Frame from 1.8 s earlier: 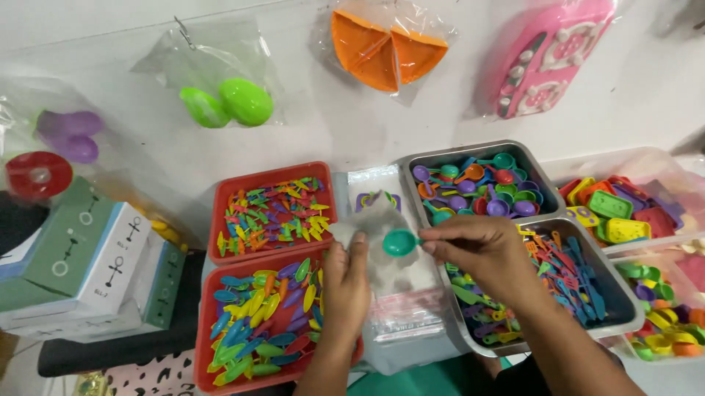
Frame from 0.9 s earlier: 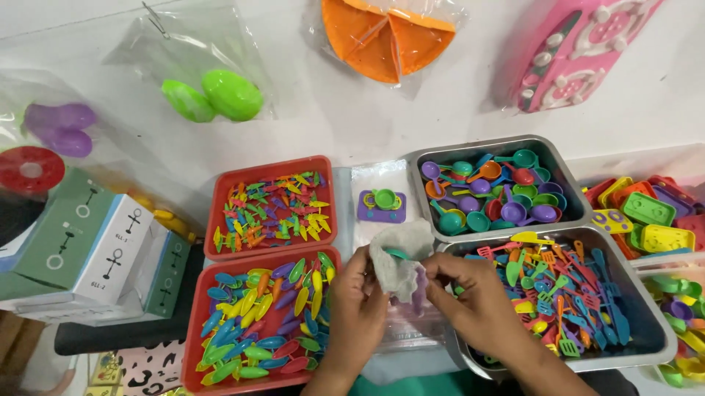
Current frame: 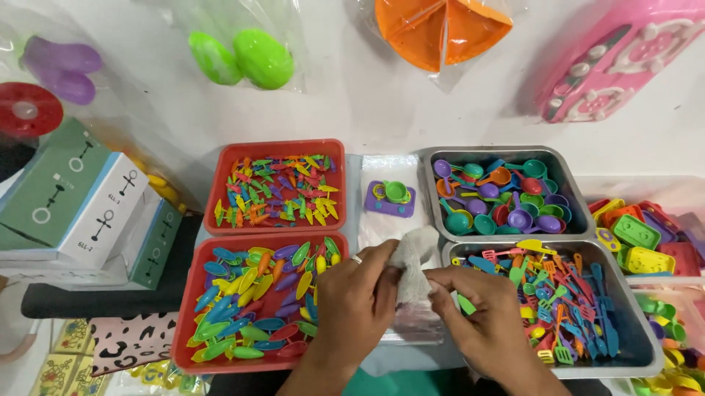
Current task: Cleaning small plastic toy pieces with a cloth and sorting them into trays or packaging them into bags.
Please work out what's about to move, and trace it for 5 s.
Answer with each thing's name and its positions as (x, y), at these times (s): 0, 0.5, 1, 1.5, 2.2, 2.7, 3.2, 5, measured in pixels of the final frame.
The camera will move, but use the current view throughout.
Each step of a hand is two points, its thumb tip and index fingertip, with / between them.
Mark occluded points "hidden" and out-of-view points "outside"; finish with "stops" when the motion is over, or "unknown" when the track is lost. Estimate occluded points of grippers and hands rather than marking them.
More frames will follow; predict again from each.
grey and purple cleaning cloth: (414, 267) (410, 248) (408, 258) (413, 278) (420, 264) (430, 280) (442, 291) (353, 243)
teal toy frying pan: (405, 243) (405, 239) hidden hidden (416, 250) (453, 244) (492, 237) (395, 241)
left hand: (390, 276)/(398, 243) (399, 266)/(414, 262) (394, 273)/(398, 240) (399, 279)/(404, 254) (412, 279)/(423, 277) (420, 279)/(407, 286) (424, 293)/(407, 298) (325, 343)/(323, 310)
right hand: (434, 294)/(425, 284) (424, 287)/(414, 272) (436, 276)/(430, 258) (437, 290)/(432, 271) (428, 300)/(424, 292) (449, 275)/(438, 250) (500, 234)/(492, 232) (577, 269)/(570, 248)

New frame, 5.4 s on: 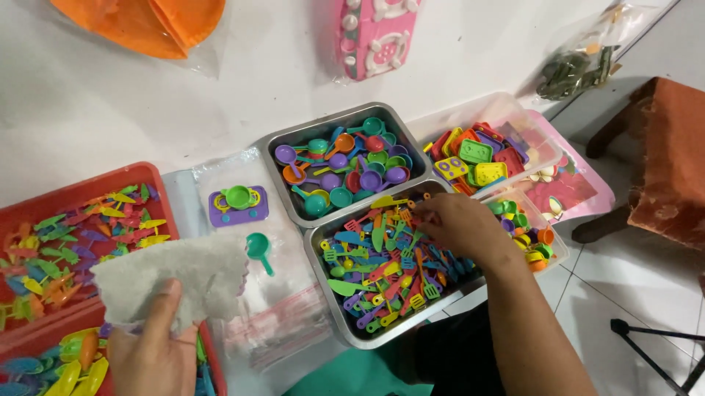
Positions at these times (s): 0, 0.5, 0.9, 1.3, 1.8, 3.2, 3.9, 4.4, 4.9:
grey and purple cleaning cloth: (174, 280) (175, 280) (171, 281) (187, 279) (214, 301) (266, 321) (281, 287) (234, 314) (247, 313)
red toy utensil set: hidden hidden (411, 211) (400, 203) (253, 275) (288, 294) (313, 254) (296, 279) (279, 303)
left hand: (169, 294)/(156, 266) (171, 292)/(158, 266) (168, 295)/(158, 269) (175, 287)/(202, 282) (243, 310)/(244, 299) (250, 312)/(245, 331) (277, 296)/(274, 285) (227, 321)/(233, 295) (234, 303)/(245, 287)
right hand: (423, 225)/(419, 214) (425, 236)/(428, 232) (418, 216)/(425, 215) (419, 198)/(419, 189) (262, 271)/(260, 259) (290, 284)/(285, 272) (306, 272)/(296, 261) (269, 302)/(252, 294) (285, 296)/(270, 284)

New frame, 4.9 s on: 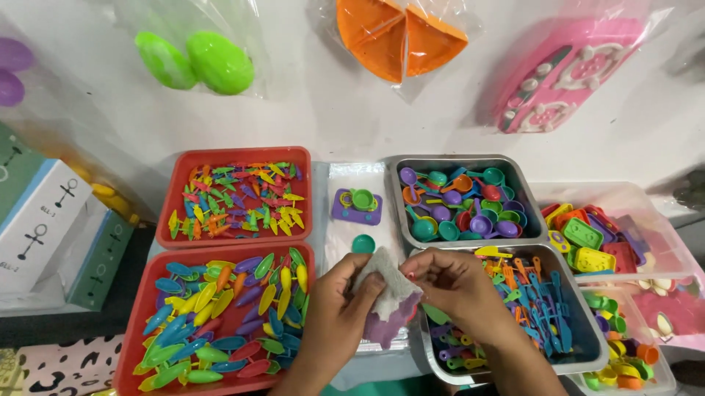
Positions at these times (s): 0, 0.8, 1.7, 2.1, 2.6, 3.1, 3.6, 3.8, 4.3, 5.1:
grey and purple cleaning cloth: (388, 293) (381, 282) (373, 275) (372, 272) (372, 274) (370, 275) (358, 269) (361, 273) (369, 270) (370, 266)
red toy utensil set: (411, 295) (421, 268) (397, 266) (395, 262) (395, 268) (390, 268) (389, 260) (395, 264) (423, 229) (393, 239)
left hand: (383, 280)/(388, 270) (383, 283)/(380, 275) (383, 281)/(388, 268) (379, 282)/(383, 266) (379, 285)/(383, 275) (376, 286)/(378, 273) (363, 276)/(372, 259) (366, 280)/(373, 266) (371, 276)/(376, 257) (375, 274)/(376, 258)
right hand: (410, 291)/(402, 276) (428, 264)/(427, 251) (409, 268)/(409, 247) (411, 269)/(407, 263) (412, 276)/(407, 267) (405, 274)/(401, 262) (409, 281)/(402, 253) (413, 284)/(408, 279) (417, 264)/(417, 254) (404, 281)/(393, 262)

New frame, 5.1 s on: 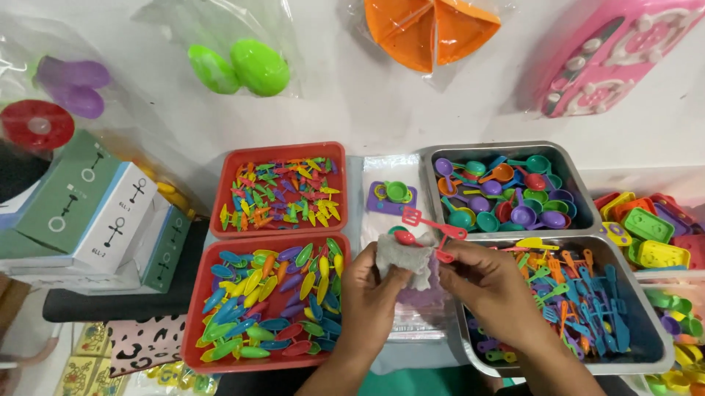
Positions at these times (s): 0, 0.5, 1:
grey and purple cleaning cloth: (405, 262) (413, 266) (423, 270)
red toy utensil set: (430, 235) (439, 238) (459, 246)
left hand: (410, 269)/(411, 254) (414, 278)/(418, 256) (428, 278)/(421, 278)
right hand: (440, 278)/(429, 259) (447, 279)/(438, 257) (464, 267)/(456, 254)

